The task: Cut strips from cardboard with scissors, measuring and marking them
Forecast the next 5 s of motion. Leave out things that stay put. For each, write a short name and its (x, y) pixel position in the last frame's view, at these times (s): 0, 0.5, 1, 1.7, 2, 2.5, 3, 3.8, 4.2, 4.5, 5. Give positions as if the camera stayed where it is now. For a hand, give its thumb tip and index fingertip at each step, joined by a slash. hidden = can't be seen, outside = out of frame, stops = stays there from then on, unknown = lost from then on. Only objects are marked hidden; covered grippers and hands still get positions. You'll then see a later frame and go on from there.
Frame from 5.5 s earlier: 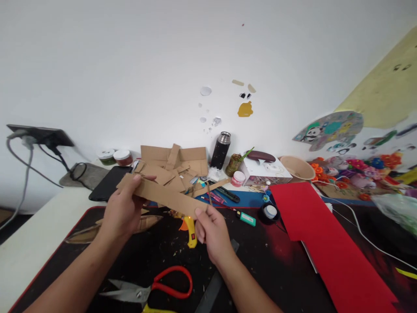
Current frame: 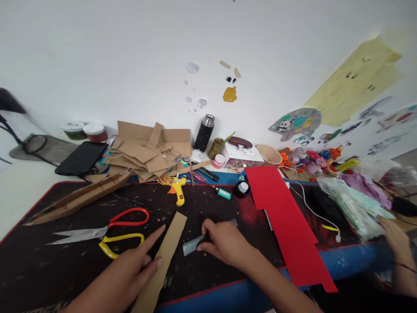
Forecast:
long flat cardboard strip: (162, 263) (157, 261) (133, 254) (157, 258) (159, 252) (160, 250) (160, 249) (168, 264) (168, 263) (170, 262) (188, 252)
metal ruler: (207, 238) (203, 246) (193, 238) (176, 242) (186, 238) (186, 238) (188, 239) (190, 246) (187, 260) (188, 259) (199, 242)
red pencil: hidden hidden hidden hidden hidden (203, 176) (205, 183) (195, 198) (189, 195) (181, 192) (194, 188)
left hand: (160, 257)/(166, 225) (152, 257)/(164, 229) (126, 245)/(142, 228) (156, 253)/(161, 234) (156, 258)/(165, 250) (155, 256)/(160, 258) (149, 285)/(178, 271) (166, 272)/(181, 253) (147, 258)/(174, 251) (156, 257)/(178, 254) (171, 258)/(187, 245)
right hand: (199, 249)/(203, 234) (198, 252)/(204, 243) (189, 242)/(193, 234) (172, 236)/(177, 231) (198, 194)/(201, 193) (205, 183)/(206, 183) (210, 194)/(211, 196) (191, 202)/(192, 204) (181, 202)/(183, 202) (174, 200)/(176, 198) (188, 194)/(189, 194)

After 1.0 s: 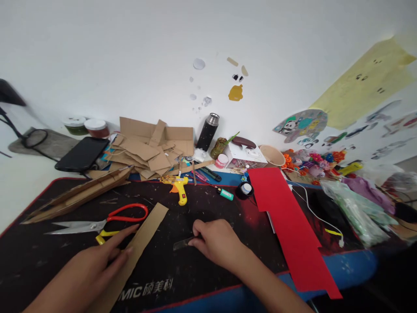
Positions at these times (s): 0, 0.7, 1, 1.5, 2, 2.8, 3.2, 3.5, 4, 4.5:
long flat cardboard strip: (134, 254) (158, 259) (160, 253) (161, 250) (161, 250) (169, 266) (169, 264) (171, 263) (189, 254) (189, 253)
metal ruler: (195, 239) (178, 244) (188, 239) (188, 239) (190, 241) (192, 248) (189, 262) (190, 262) (201, 244) (191, 239)
red pencil: hidden hidden hidden (206, 176) (208, 183) (199, 198) (192, 196) (184, 193) (197, 189) (197, 190)
left hand: (127, 245)/(143, 227) (157, 254)/(163, 234) (157, 259)/(166, 251) (156, 257)/(161, 259) (150, 287)/(179, 274) (168, 274)/(183, 255) (147, 259)/(175, 252) (157, 258)/(179, 255) (172, 259)/(188, 246) (158, 250)/(181, 239)
right hand: (190, 244)/(195, 235) (173, 237)/(178, 232) (201, 194)/(204, 193) (208, 183)/(208, 184) (213, 195)/(214, 197) (194, 202)/(195, 205) (184, 203)/(186, 202) (177, 200)/(179, 198) (191, 195)/(192, 194) (192, 193)/(193, 193)

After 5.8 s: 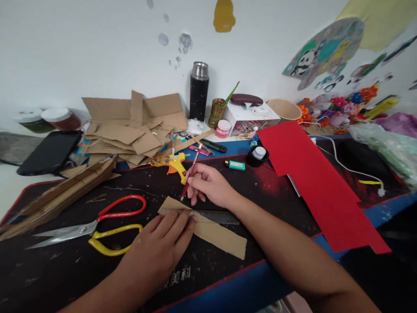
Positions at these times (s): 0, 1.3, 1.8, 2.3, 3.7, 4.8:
long flat cardboard strip: (203, 228) (204, 213) (204, 212) (202, 211) (199, 217) (197, 215)
metal ruler: (203, 217) (197, 234) (195, 229) (194, 225) (186, 233) (184, 255)
red pencil: (191, 173) (195, 170) (194, 172) (201, 163) stops
left hand: (177, 234)/(195, 220) (175, 241)/(196, 224) (174, 229)/(193, 214) (173, 230)/(193, 218) (173, 214)/(189, 213) (171, 228)/(170, 215)
right hand: (185, 180)/(187, 181) (186, 179)/(188, 177) (186, 180)/(186, 178) (194, 171)/(194, 169) (193, 168)/(195, 167) (192, 172)/(193, 170)

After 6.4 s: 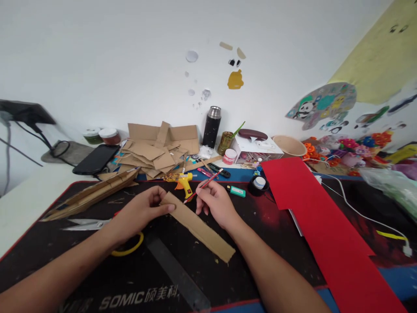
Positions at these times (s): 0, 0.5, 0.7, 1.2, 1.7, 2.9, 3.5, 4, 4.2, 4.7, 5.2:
long flat cardboard strip: (197, 227) (99, 216) (115, 198) (120, 187) (109, 185) (64, 203) (117, 208) (138, 215) (133, 195) (139, 198) (146, 212)
red pencil: (203, 186) (177, 220) (174, 219) (169, 235) stops
scissors with red and yellow handles: (106, 224) (106, 224) (106, 224) (106, 224) (104, 227) (131, 186) (152, 180) (158, 188) (162, 185) (164, 186) (162, 193)
left hand: (177, 206)/(165, 204) (123, 157)/(124, 159) (126, 149)/(127, 152) (117, 140)/(119, 148) (103, 131)/(112, 140) (118, 138)/(124, 149) (148, 148)/(149, 158) (153, 151)/(155, 163) (139, 142)/(140, 158) (134, 138)/(133, 152) (152, 150)/(144, 162)
right hand: (195, 188)/(197, 190) (175, 230)/(180, 229) (173, 225)/(181, 227) (126, 246)/(136, 221) (117, 239)/(123, 229) (129, 195)/(158, 192) (143, 197)/(161, 189) (146, 198)/(162, 191) (162, 188)/(163, 185) (167, 188)/(158, 184) (151, 197)/(153, 197)

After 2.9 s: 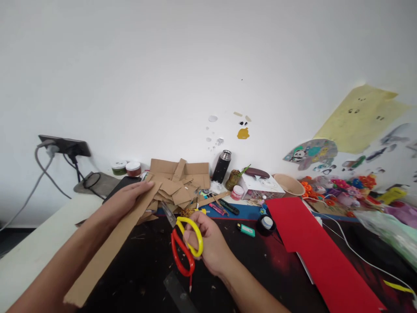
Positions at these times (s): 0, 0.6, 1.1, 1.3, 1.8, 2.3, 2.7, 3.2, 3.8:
long flat cardboard strip: (117, 239) (156, 246) (174, 253) (171, 234) (173, 236) (180, 250) (184, 256) (190, 256) (187, 257)
scissors with red and yellow handles: (177, 227) (186, 220) (191, 228) (193, 225) (195, 227) (196, 233) (198, 234) (199, 233) (197, 237)
left hand: (161, 183)/(159, 188) (183, 191)/(178, 197) (189, 195)/(184, 202) (180, 189)/(174, 198) (175, 184)/(167, 192) (187, 194)/(176, 202) (192, 198)/(181, 204) (194, 202)/(183, 208) (192, 198)/(179, 204)
right hand: (175, 235)/(189, 231) (179, 235)/(187, 227) (183, 238)/(187, 229) (195, 228)/(187, 223) (200, 229)/(184, 222) (189, 237)/(182, 235) (185, 240)/(182, 236) (182, 239)/(183, 238) (180, 242)/(178, 239)

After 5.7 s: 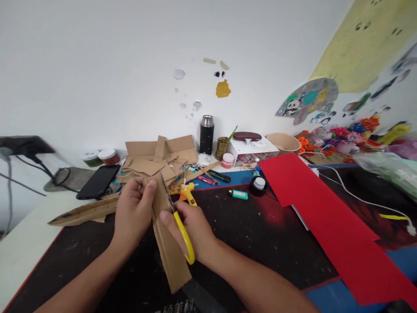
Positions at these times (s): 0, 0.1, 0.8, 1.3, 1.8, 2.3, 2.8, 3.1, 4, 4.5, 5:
long flat cardboard strip: (167, 235) (167, 235) (167, 237) (167, 238) (166, 239) (164, 245) (169, 249) (170, 250) (140, 213) (154, 221) (156, 223)
scissors with red and yellow handles: (175, 212) (175, 212) (176, 214) (177, 214) (176, 214) (175, 212) (181, 207) (181, 207) (165, 221) (168, 223) (170, 223)
right hand: (155, 217)/(168, 224) (156, 218)/(169, 225) (154, 217)/(170, 225) (155, 215)/(171, 226) (155, 217)/(168, 225) (152, 219)/(166, 223) (165, 205)/(176, 218) (163, 204)/(172, 218) (147, 230)/(155, 232) (142, 235)/(160, 235) (147, 228)/(160, 233)

